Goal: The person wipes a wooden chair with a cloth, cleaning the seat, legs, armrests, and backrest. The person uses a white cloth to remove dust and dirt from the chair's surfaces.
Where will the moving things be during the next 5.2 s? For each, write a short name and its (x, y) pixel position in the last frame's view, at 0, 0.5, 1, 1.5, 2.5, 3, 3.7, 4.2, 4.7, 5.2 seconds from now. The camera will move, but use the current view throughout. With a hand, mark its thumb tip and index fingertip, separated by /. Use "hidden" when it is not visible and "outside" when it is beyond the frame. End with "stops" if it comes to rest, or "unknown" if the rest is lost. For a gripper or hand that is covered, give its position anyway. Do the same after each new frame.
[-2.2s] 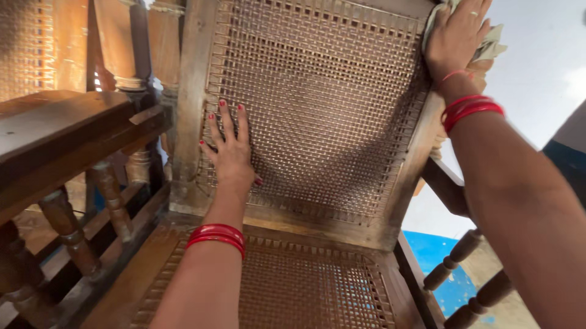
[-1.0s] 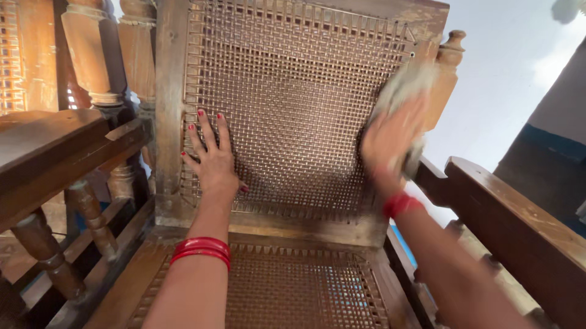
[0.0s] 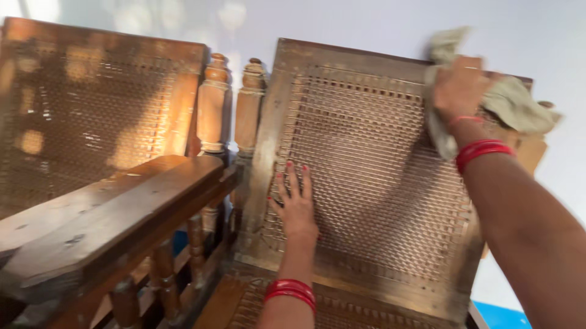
white cloth: (481, 91) (322, 147) (392, 264) (287, 264) outside outside outside outside outside (460, 315)
left hand: (299, 216)/(305, 162) (299, 269)/(289, 213) (273, 326)/(254, 295) (288, 315)/(254, 273) outside outside outside outside outside outside
right hand: (436, 67)/(457, 55) (289, 180)/(272, 155) (372, 301)/(341, 281) (264, 283)/(249, 263) (346, 328)/(337, 308) outside outside/(432, 327) outside outside (427, 318)/(433, 303)

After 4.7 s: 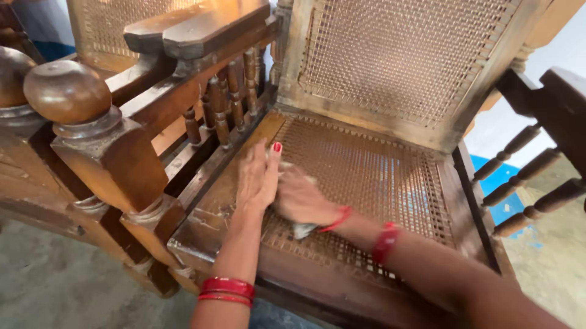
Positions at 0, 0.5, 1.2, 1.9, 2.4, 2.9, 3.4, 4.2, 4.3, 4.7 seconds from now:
white cloth: (297, 192) (447, 152) (307, 160) (380, 157) (277, 209) (307, 170) (429, 157) (400, 219) (410, 247) (455, 161)
left hand: (274, 144)/(263, 137) (262, 140)/(249, 136) (270, 146)/(252, 139) (267, 148)/(263, 151) (267, 146)/(262, 149) (264, 146)/(260, 149) (263, 144)/(260, 146) (318, 182)/(301, 160) (320, 183)/(302, 161) (312, 177)/(301, 161)
right hand: (288, 189)/(277, 168) (419, 154)/(428, 145) (326, 178)/(325, 171) (374, 174)/(375, 160) (295, 221)/(294, 204) (314, 204)/(311, 193) (407, 163)/(412, 153) (419, 259)/(415, 240) (429, 281)/(418, 259) (429, 164)/(445, 160)

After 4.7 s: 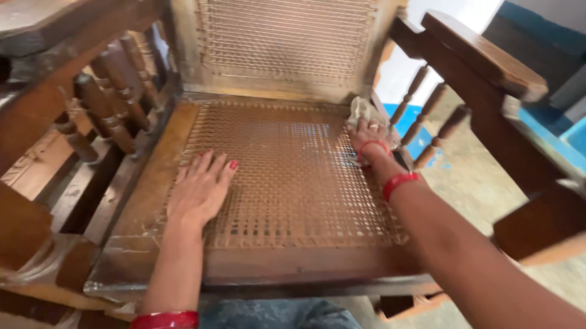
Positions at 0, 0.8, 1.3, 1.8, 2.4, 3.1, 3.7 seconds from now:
white cloth: (368, 119) (297, 110) (180, 95) (200, 155) (198, 165) (260, 134) (287, 125)
left hand: (232, 168)/(220, 153) (182, 157)/(149, 140) (183, 156)/(147, 142) (175, 162)/(144, 139) (174, 168)/(155, 157) (156, 165)/(159, 167) (153, 168)/(160, 171)
right hand: (347, 127)/(361, 119) (293, 122)/(294, 111) (182, 112)/(183, 101) (223, 171)/(219, 160) (226, 184)/(224, 172) (246, 144)/(243, 137) (264, 131)/(269, 127)

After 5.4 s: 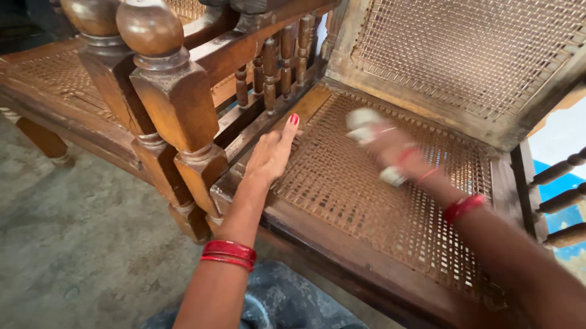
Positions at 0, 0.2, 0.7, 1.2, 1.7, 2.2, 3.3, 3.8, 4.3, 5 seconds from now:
white cloth: (368, 130) (407, 126) (355, 100) (338, 104) (304, 173) (339, 131) (341, 196) (352, 126) (353, 125) (352, 132)
left hand: (292, 119)/(297, 133) (297, 119)/(293, 138) (287, 113)/(286, 119) (283, 112)/(285, 117) (290, 114)/(289, 118) (302, 124)/(296, 130) (306, 135)/(296, 137) (318, 145)/(303, 129) (321, 156)/(306, 134) (323, 166)/(321, 143)
right hand: (365, 147)/(360, 139) (380, 137)/(379, 130) (339, 113)/(337, 104) (329, 116)/(326, 106) (336, 129)/(330, 118) (331, 147)/(324, 136) (363, 166)/(354, 152) (341, 145)/(344, 128) (343, 142)/(347, 125) (346, 149)/(348, 131)

